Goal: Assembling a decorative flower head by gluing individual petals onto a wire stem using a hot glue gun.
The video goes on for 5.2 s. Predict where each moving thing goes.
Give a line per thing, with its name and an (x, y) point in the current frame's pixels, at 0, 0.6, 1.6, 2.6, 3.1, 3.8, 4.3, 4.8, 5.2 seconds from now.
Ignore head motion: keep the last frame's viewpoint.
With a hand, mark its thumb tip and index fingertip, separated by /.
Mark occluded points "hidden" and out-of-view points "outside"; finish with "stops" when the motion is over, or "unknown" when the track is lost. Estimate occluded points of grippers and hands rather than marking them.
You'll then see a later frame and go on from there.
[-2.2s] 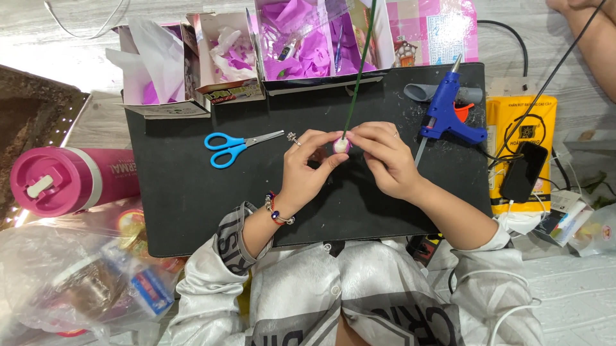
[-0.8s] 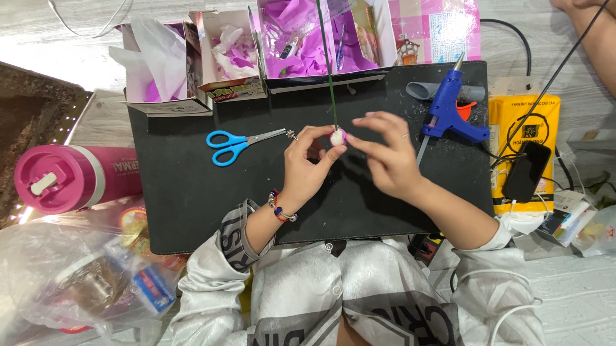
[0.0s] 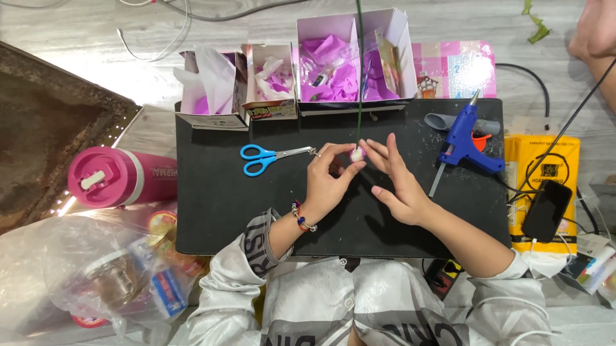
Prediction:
pink and white flower bud on green wire stem: (357, 153) (353, 151) (358, 161) (361, 174) (372, 178) (365, 178) (363, 175) (363, 190) (353, 174)
left hand: (364, 163)/(355, 148) (361, 161)/(348, 147) (368, 171)/(352, 156) (375, 183)/(359, 165) (380, 187)/(367, 169) (379, 188)/(369, 172) (376, 186)/(368, 169) (372, 202)/(369, 187) (369, 179)/(369, 177)
right hand: (372, 184)/(389, 132) (400, 170)/(405, 128) (388, 181)/(385, 144) (361, 186)/(367, 164) (373, 188)/(378, 169) (367, 196)/(374, 173) (362, 192)/(372, 167) (393, 168)/(377, 150) (410, 170)/(390, 172)

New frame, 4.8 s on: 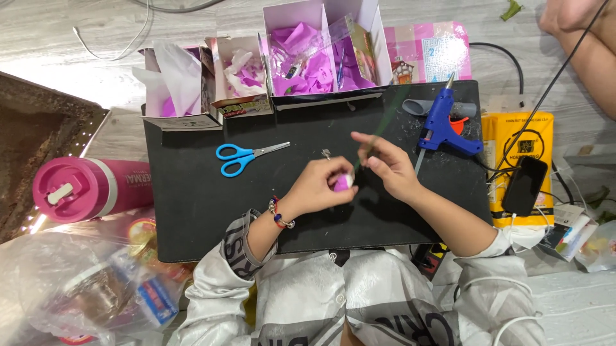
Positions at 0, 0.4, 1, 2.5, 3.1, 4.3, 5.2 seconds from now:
pink and white flower bud on green wire stem: (343, 181) (331, 165) (327, 161) (188, 78) (369, 140) (411, 118) (330, 143)
blue hot glue gun: (440, 121) (440, 121) (440, 121) (440, 121) (440, 121) (516, 106) (398, 184)
left hand: (353, 192)/(349, 177) (348, 169)/(348, 167) (343, 162)/(343, 164) outside (363, 134)/(366, 150) (406, 117)/(405, 126) (325, 154)/(328, 143)
right hand: (371, 156)/(354, 138) (386, 157)/(368, 160) (383, 157)/(367, 158) (366, 166)/(357, 159) (448, 175)/(504, 150) (490, 129)/(517, 113) (387, 174)/(381, 169)

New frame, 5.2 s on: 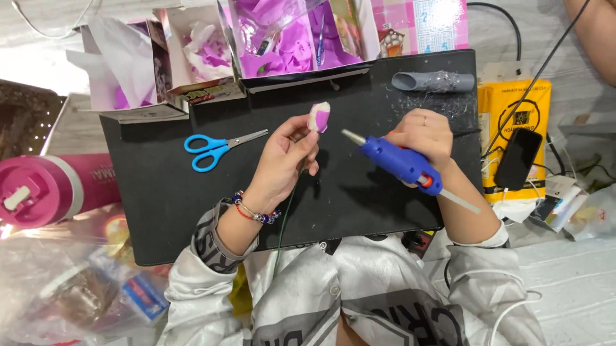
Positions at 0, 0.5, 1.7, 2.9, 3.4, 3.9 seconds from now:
pink and white flower bud on green wire stem: (320, 117) (320, 119) (329, 125) stops
left hand: (315, 131)/(318, 117) (312, 139)/(319, 119) (319, 143)/(321, 117) stops
right hand: (386, 151)/(379, 144) (380, 153)/(380, 148) (380, 162)/(378, 147) (375, 143)/(375, 150) (377, 142)/(380, 151) (387, 147)/(388, 148)

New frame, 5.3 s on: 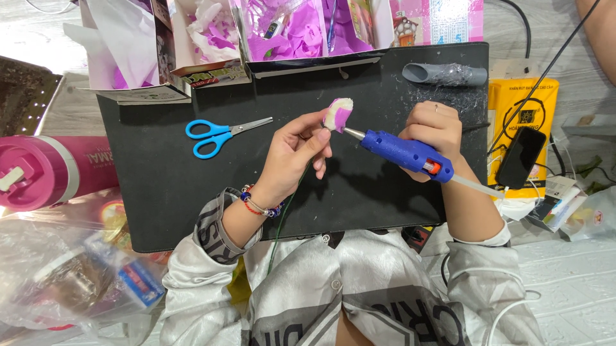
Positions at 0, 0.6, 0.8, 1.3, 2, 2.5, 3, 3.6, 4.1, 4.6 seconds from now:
pink and white flower bud on green wire stem: (338, 114) (339, 115) (337, 114) (335, 112) (339, 110) (351, 118) (365, 131) (366, 136) (373, 145) (374, 145)
blue hot glue gun: (405, 154) (403, 155) (403, 155) (402, 154) (459, 78) (451, 83) stops
left hand: (325, 133)/(332, 110) (326, 133)/(333, 110) (324, 133)/(331, 110) (321, 131)/(329, 110) (324, 131)/(335, 110) (334, 136)/(347, 117) (345, 143)/(357, 128) (348, 148)/(360, 132) (352, 154)/(367, 139) (353, 155)/(367, 139)
right hand: (394, 134)/(401, 150) (394, 137)/(399, 152) (394, 137)/(399, 152) (391, 135)/(400, 151) (450, 98)/(479, 79) (441, 99)/(451, 97) (365, 145)/(370, 152) (366, 143)/(397, 148) (367, 147)/(417, 121) (366, 146)/(411, 113)

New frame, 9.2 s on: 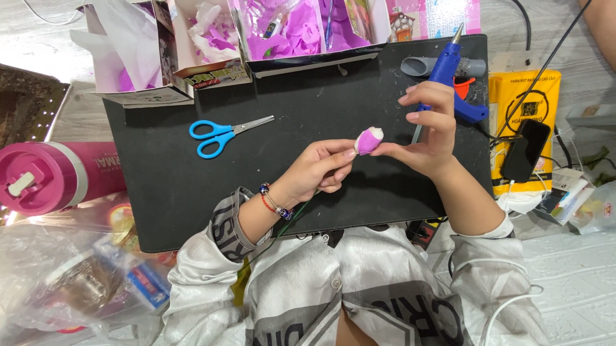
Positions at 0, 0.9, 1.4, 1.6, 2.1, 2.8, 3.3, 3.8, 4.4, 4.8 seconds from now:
pink and white flower bud on green wire stem: (369, 140) (368, 129) (366, 125) (365, 123) (362, 121) (358, 124) (358, 126) (359, 128) (361, 133) (360, 127)
left hand: (350, 153)/(366, 142) (351, 141)/(361, 129) (350, 137)/(360, 125) (349, 136)/(356, 123) (347, 134)/(354, 119) (346, 135)/(351, 121) (347, 140)/(353, 125) (346, 143)/(353, 131) (348, 143)/(355, 132) (344, 141)/(357, 133)
right hand: (368, 147)/(411, 117) (366, 143)/(371, 116) (365, 134)/(369, 113) (365, 131)/(369, 112) (363, 129)/(367, 110) (353, 132)/(359, 111) (353, 132)/(358, 109) (352, 135)/(361, 113) (356, 140)/(363, 121) (371, 147)/(363, 102)

